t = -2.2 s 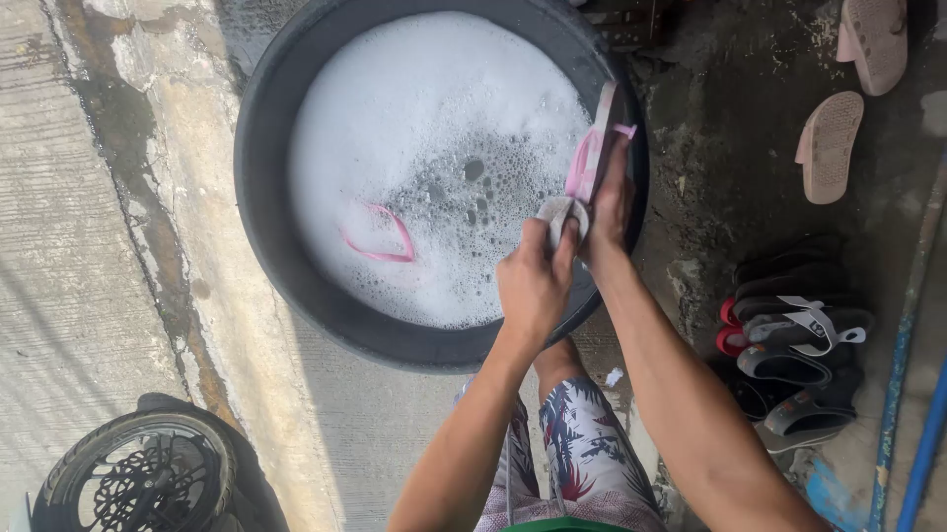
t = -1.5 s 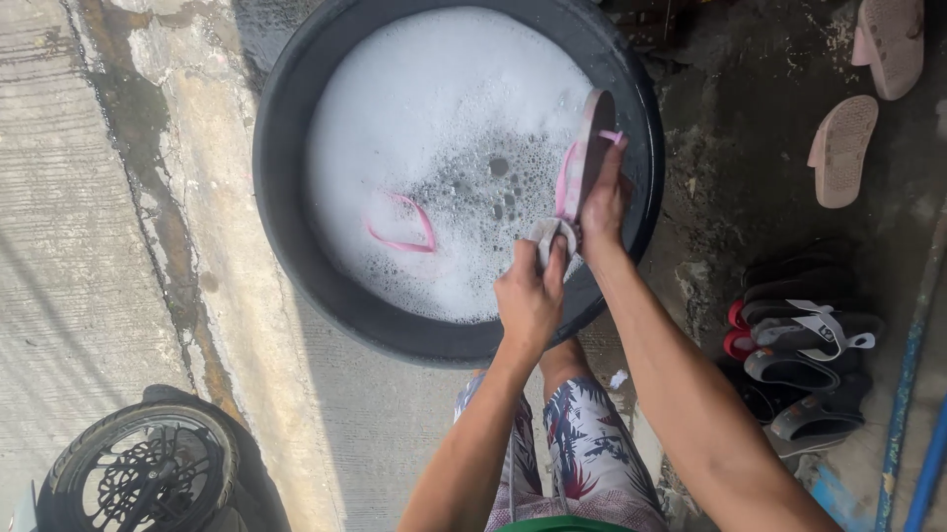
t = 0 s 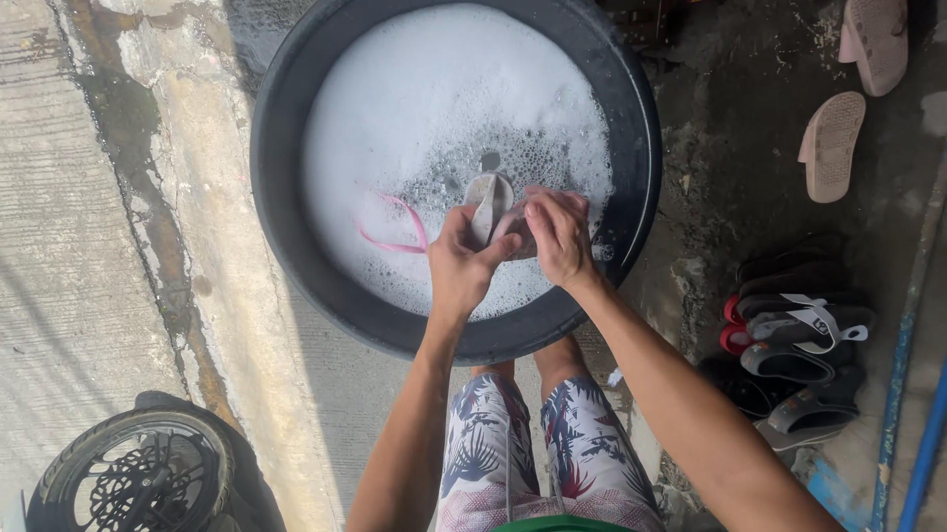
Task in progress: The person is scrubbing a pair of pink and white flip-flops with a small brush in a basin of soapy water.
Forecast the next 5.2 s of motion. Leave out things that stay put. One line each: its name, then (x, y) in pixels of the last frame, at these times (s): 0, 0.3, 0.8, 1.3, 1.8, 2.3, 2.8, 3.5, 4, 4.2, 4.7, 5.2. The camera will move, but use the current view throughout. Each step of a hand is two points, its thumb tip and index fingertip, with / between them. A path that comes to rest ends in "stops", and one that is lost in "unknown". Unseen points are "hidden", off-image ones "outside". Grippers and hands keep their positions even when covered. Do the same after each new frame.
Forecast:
pink and white flip-flop: (530, 222) (545, 214) (541, 190) (604, 172) (715, 209) (671, 229) (653, 237) (654, 266) (632, 245) (629, 246) (632, 246) (634, 253)
small white scrub brush: (487, 204) (427, 216) (512, 209) (490, 221) (577, 228) (570, 176) (598, 186) (629, 208) (485, 188) (505, 208) (599, 196) (623, 204)
left hand: (515, 235)/(492, 222) (438, 215)/(432, 225) (513, 185)/(479, 227) (478, 186)/(483, 220) (579, 182)/(557, 216) (573, 166)/(552, 193) (612, 175)/(581, 191) (636, 206)/(609, 207) (485, 173)/(482, 196) (519, 193)/(514, 213) (612, 194)/(592, 200) (632, 207)/(617, 208)
right hand: (533, 207)/(525, 202) (573, 176)/(554, 181) (567, 147)/(551, 176) (577, 111)/(580, 165) (641, 160)/(646, 189) (639, 200)/(660, 174) (628, 230)/(651, 176) (632, 239)/(649, 189) (617, 274)/(652, 180) (618, 272)/(658, 175) (614, 269)/(664, 187) (609, 269)/(661, 190)

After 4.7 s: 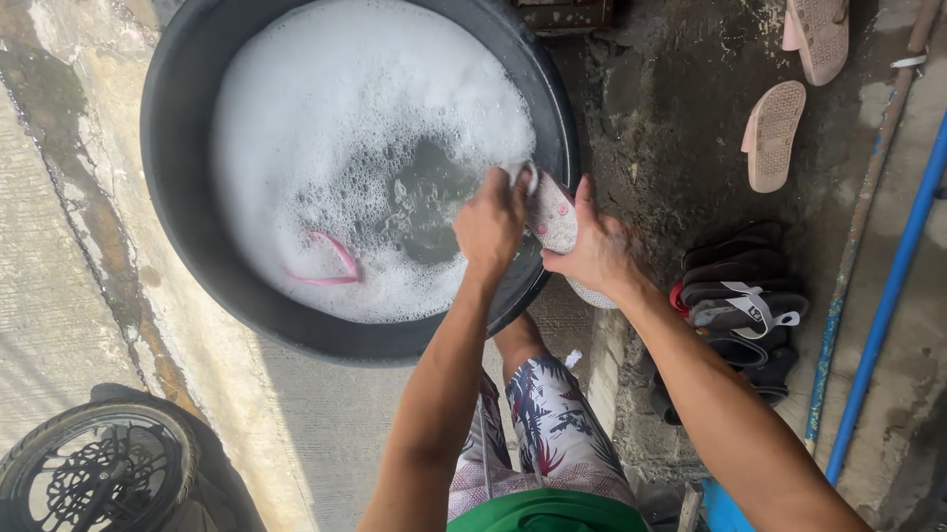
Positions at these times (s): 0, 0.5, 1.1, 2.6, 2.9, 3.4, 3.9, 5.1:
pink and white flip-flop: (564, 233) (566, 241) (546, 232) (557, 232) (562, 232) (560, 244) (536, 249) (586, 273)
small white scrub brush: (525, 185) (547, 193) (403, 191) (512, 218) (522, 214) (526, 246) (429, 206) (484, 255)
left hand: (537, 183)/(519, 189) (554, 197)/(542, 197) (404, 183)/(399, 197) (530, 216)/(506, 224) (534, 211)/(513, 218) (545, 240)/(527, 241) (466, 200)/(454, 220) (510, 261)/(491, 267)
right hand: (547, 257)/(593, 174) (542, 257)/(590, 177) (530, 254)/(585, 173) (540, 238)/(541, 216) (544, 248)/(546, 233) (542, 250)/(544, 232) (526, 254)/(522, 225) (529, 283)/(514, 239)

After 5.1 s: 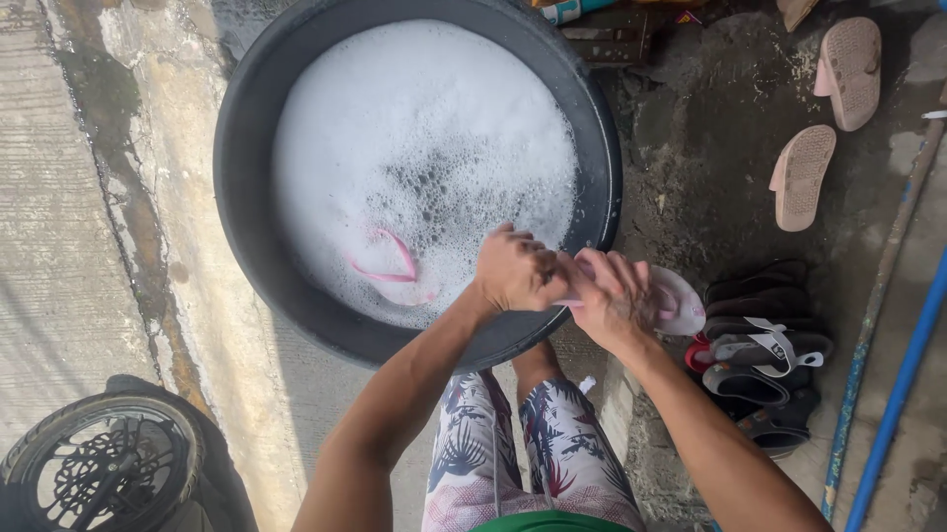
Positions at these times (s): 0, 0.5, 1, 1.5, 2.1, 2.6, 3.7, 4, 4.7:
small white scrub brush: (533, 266) (543, 275) (531, 257) (521, 239) (523, 246) (510, 244) (505, 237) (490, 232) (550, 263)
left hand: (559, 274)/(538, 279) (568, 294)/(551, 285) (480, 188)/(467, 210) (545, 241)/(532, 250) (565, 268)/(555, 268) (519, 233)/(521, 248) (571, 256)/(559, 259) (537, 232)/(523, 247) (587, 286)/(580, 290)
right hand: (570, 298)/(560, 254) (569, 286)/(562, 259) (579, 291)/(560, 251) (576, 289)/(562, 256) (584, 289)/(568, 263) (586, 287)/(566, 253) (582, 290)/(566, 256) (590, 284)/(572, 255) (571, 280)/(577, 244)

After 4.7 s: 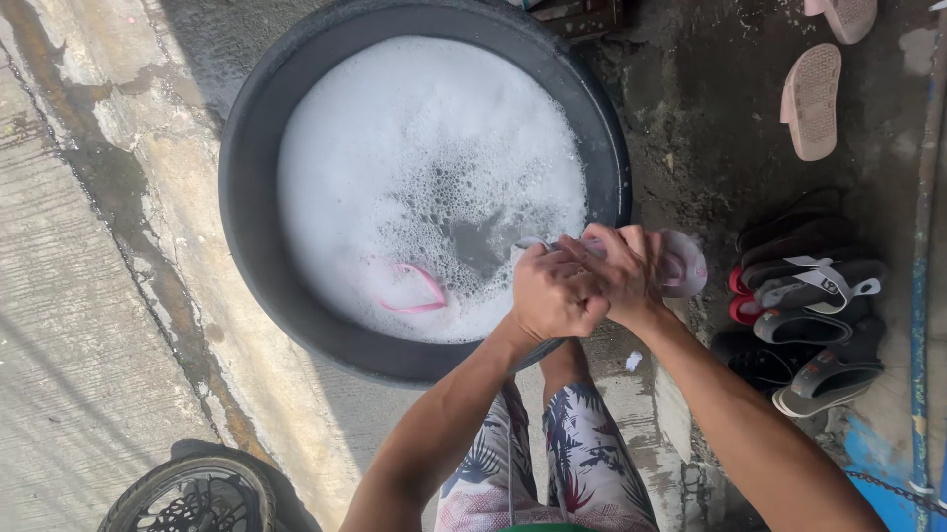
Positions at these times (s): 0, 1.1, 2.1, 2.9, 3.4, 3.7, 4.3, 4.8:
pink and white flip-flop: (629, 262) (617, 256) (586, 243) (603, 257) (600, 272) (573, 270) (568, 262) (573, 256)
small white scrub brush: (536, 260) (534, 254) (544, 241) (544, 242) (509, 244) (467, 238) (463, 233) (498, 218)
left hand: (577, 276)/(571, 282) (549, 246)/(541, 269) (527, 216)/(525, 241) (557, 223)/(550, 254) (557, 229)/(545, 256) (540, 228)/(530, 255) (496, 212)/(491, 240) (472, 199)/(486, 234)
right hand: (565, 272)/(560, 235) (560, 259)/(543, 227) (571, 254)/(569, 233) (589, 265)/(588, 240) (588, 276)/(600, 268) (569, 282)/(568, 257) (582, 288)/(580, 257) (608, 290)/(590, 245)

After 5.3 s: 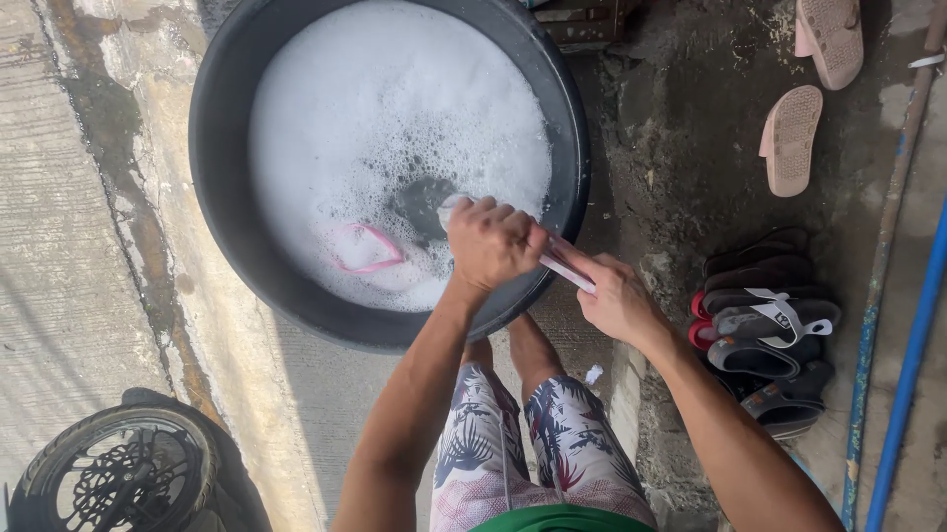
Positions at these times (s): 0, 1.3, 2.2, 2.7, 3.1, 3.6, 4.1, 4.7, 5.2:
pink and white flip-flop: (564, 263) (583, 275) (580, 280) (572, 271) (568, 271) (564, 271) (571, 275) (586, 271) (599, 268)
small white scrub brush: (471, 217) (512, 224) (525, 242) (520, 244) (544, 244) (488, 228) (434, 210) (565, 252) hidden
left hand: (534, 222)/(517, 241) (565, 222)/(548, 249) (565, 244)/(549, 259) (512, 209)/(515, 243) (579, 240)/(561, 264) (525, 223)/(514, 241) (452, 190)/(449, 207) (555, 215)/(554, 241) (471, 213)/(463, 230)
right hand: (584, 291)/(562, 236) (578, 279)/(576, 259) (575, 283)/(575, 268) (567, 283)/(565, 249) (575, 282)/(581, 269) (576, 283)/(561, 252) (569, 283)/(574, 258) (578, 281)/(576, 253) (591, 276)/(592, 257)

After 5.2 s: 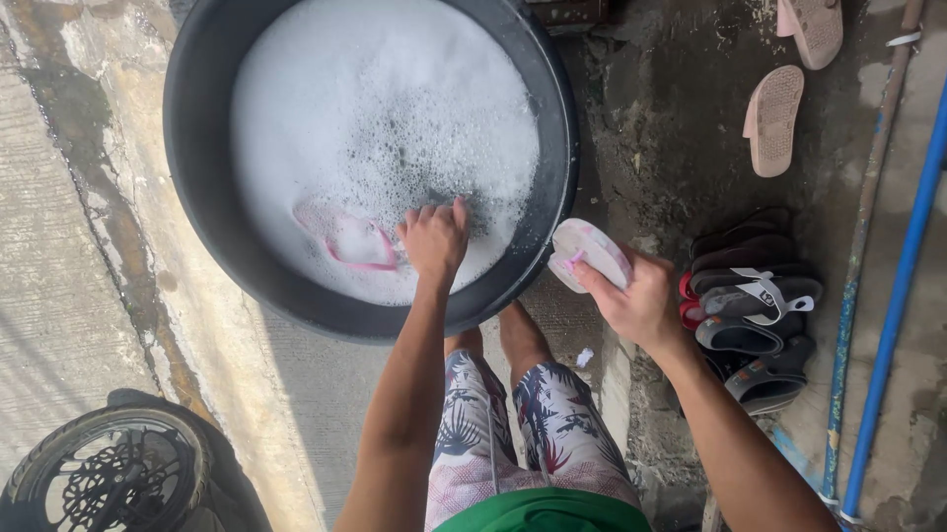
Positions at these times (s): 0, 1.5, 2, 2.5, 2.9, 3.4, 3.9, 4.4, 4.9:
pink and white flip-flop: (589, 257) (539, 235) (513, 228) (531, 243) (544, 255) (523, 240) (579, 259) (552, 255) (486, 210)
small white scrub brush: hidden (516, 222) (408, 193) (500, 214) (513, 224) (445, 205) (506, 215) (453, 215) (520, 232)
left hand: (461, 206)/(453, 223) (510, 194)/(501, 218) (408, 172)/(416, 202) (533, 202)/(523, 230) (512, 187)/(510, 218) (474, 176)/(468, 200) (509, 179)/(508, 206) (514, 194)/(510, 225) (628, 230)/(596, 252)
right hand: (581, 265)/(581, 246) (530, 240)/(528, 224) (527, 242)/(525, 214) (532, 243)/(538, 236) (537, 256)/(535, 235) (529, 252)/(533, 230) (584, 277)/(585, 249) (560, 268)/(557, 245) (547, 263)/(543, 244)

